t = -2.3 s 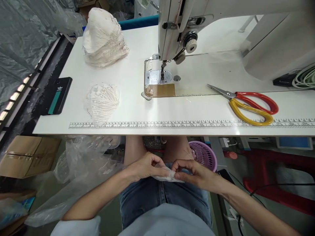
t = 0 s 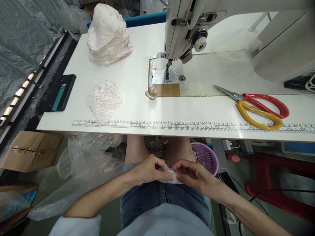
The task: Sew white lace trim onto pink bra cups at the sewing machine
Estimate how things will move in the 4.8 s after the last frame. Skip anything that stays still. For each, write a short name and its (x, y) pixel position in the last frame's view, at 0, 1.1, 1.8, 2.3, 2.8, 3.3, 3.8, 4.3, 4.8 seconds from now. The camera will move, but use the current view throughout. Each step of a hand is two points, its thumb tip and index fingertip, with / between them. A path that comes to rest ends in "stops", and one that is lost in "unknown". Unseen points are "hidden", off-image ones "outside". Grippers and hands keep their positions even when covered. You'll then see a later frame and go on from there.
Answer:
pale pink lace bra cup: (171, 176) (162, 171) (159, 113) (158, 108) (156, 101) (159, 97) (157, 91) stops
left hand: (177, 180)/(172, 179) (167, 177)/(165, 172) (169, 92)/(161, 84) (167, 89)/(163, 79) (167, 86)/(161, 78) (160, 84)/(165, 90) (154, 80)/(168, 80) (153, 80)/(168, 80) (157, 81)/(166, 81)
right hand: (175, 175)/(172, 172) (168, 166)/(176, 172) (178, 89)/(181, 94) (183, 89)/(173, 94) (179, 86)/(170, 92) (176, 85)/(167, 89) (176, 83)/(168, 83) (176, 82)/(169, 81) (175, 83)/(169, 80)

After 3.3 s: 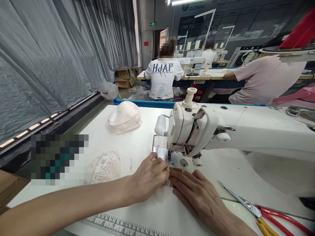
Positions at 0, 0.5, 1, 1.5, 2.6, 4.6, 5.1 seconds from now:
pale pink lace bra cup: (160, 190) (158, 177) (156, 177) (157, 177) (159, 206) hidden hidden
pale pink lace bra cup: (105, 169) (105, 169) (105, 169) (105, 169) (105, 169) (103, 179) outside
left hand: (162, 173)/(166, 181) (156, 163)/(170, 165) (155, 161)/(170, 164) (159, 163)/(168, 164) (165, 184)/(162, 173) (109, 162)/(105, 159) unknown
right hand: (178, 183)/(168, 180) (177, 177)/(169, 171) (178, 175)/(170, 168) (177, 177)/(170, 167) (175, 188)/(175, 175) unknown

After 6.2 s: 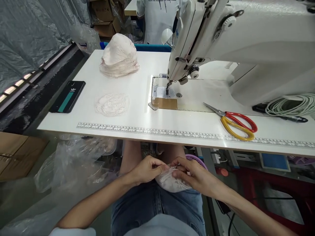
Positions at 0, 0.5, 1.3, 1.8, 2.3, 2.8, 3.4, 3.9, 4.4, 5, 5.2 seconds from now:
pale pink lace bra cup: (173, 182) (173, 182) (164, 178) (160, 178) (159, 181) (158, 183) (156, 184) (155, 185) (156, 187) (160, 186) (161, 186)
pale pink lace bra cup: (168, 177) (168, 178) (163, 178) (159, 178) (158, 180) (158, 183) (156, 183) (154, 185) (156, 187) (160, 187) (161, 187)
left hand: (171, 166)/(172, 172) (173, 179)/(171, 174) (164, 185)/(158, 183) (159, 191)/(154, 186) (156, 187)/(155, 184) (161, 185)/(159, 185) (155, 185)/(154, 185) (155, 186)/(153, 186) (155, 190)/(154, 190) (152, 197)/(156, 190) (152, 197)/(154, 191)
right hand: (173, 170)/(171, 169) (171, 170)/(171, 170) (168, 180)/(172, 180) (167, 179)/(165, 182) (167, 180)/(165, 183) (163, 183)/(160, 185) (160, 183)/(161, 184) (158, 185)/(160, 186) (157, 188)/(157, 190) (168, 183)/(167, 184) (171, 182)/(171, 184)

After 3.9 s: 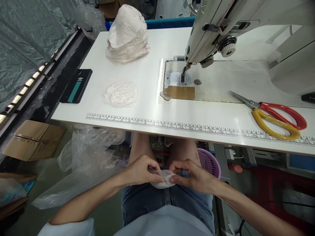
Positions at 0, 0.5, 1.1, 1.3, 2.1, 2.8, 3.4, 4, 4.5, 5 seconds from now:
pale pink lace bra cup: (165, 180) (166, 182) (171, 182) (172, 182) (174, 187) (177, 187) (174, 183) (135, 151) (118, 20) (127, 27)
pale pink lace bra cup: (164, 179) (166, 182) (170, 181) (170, 181) (172, 187) (175, 186) (172, 183) (119, 153) (109, 14) (121, 23)
left hand: (165, 181)/(163, 181) (165, 185)/(164, 184) (162, 191)/(166, 184) (162, 191)/(164, 185) (160, 194)/(167, 190) (171, 195)/(172, 191) (173, 187)/(172, 186) (107, 173)/(122, 161) (94, 9)/(94, 5) (115, 57)/(118, 45)
right hand: (169, 181)/(171, 181) (168, 184)/(168, 185) (179, 179)/(178, 180) (182, 178)/(183, 180) (185, 185)/(185, 187) (180, 187)/(179, 189) (176, 183)/(177, 186) (119, 131)/(131, 138) outside outside/(132, 7)

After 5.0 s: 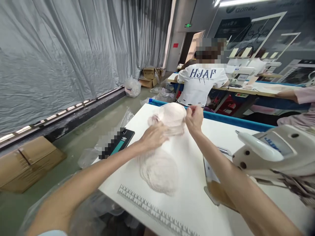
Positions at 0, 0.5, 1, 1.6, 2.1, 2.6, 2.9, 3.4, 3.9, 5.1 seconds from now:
white lace piece: (159, 172) (173, 182) (226, 234) outside (198, 206) (197, 201) stops
left hand: (165, 139)/(170, 132) (180, 197)/(179, 201) outside outside (219, 228)/(226, 233) unknown
right hand: (187, 107)/(184, 111) outside/(235, 225) unknown

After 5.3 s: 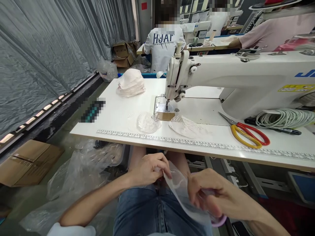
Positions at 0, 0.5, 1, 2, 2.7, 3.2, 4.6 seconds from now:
sheer mesh cup lining: (185, 193) (162, 175) (133, 118) (148, 122) stops
sheer mesh cup lining: (158, 180) (129, 175) (91, 147) (161, 176) (170, 177) (173, 186) (200, 118)
left hand: (166, 171)/(174, 181) (147, 155)/(152, 156) (116, 118)/(121, 122) (159, 145)/(164, 150) (165, 169)/(172, 169) (168, 182)/(168, 182) (157, 108)/(162, 106)
right hand: (190, 188)/(190, 193) (158, 158)/(162, 165) (145, 104)/(150, 114) (165, 166)/(168, 171) (176, 164)/(178, 170) (181, 179)/(184, 181) (209, 111)/(213, 115)

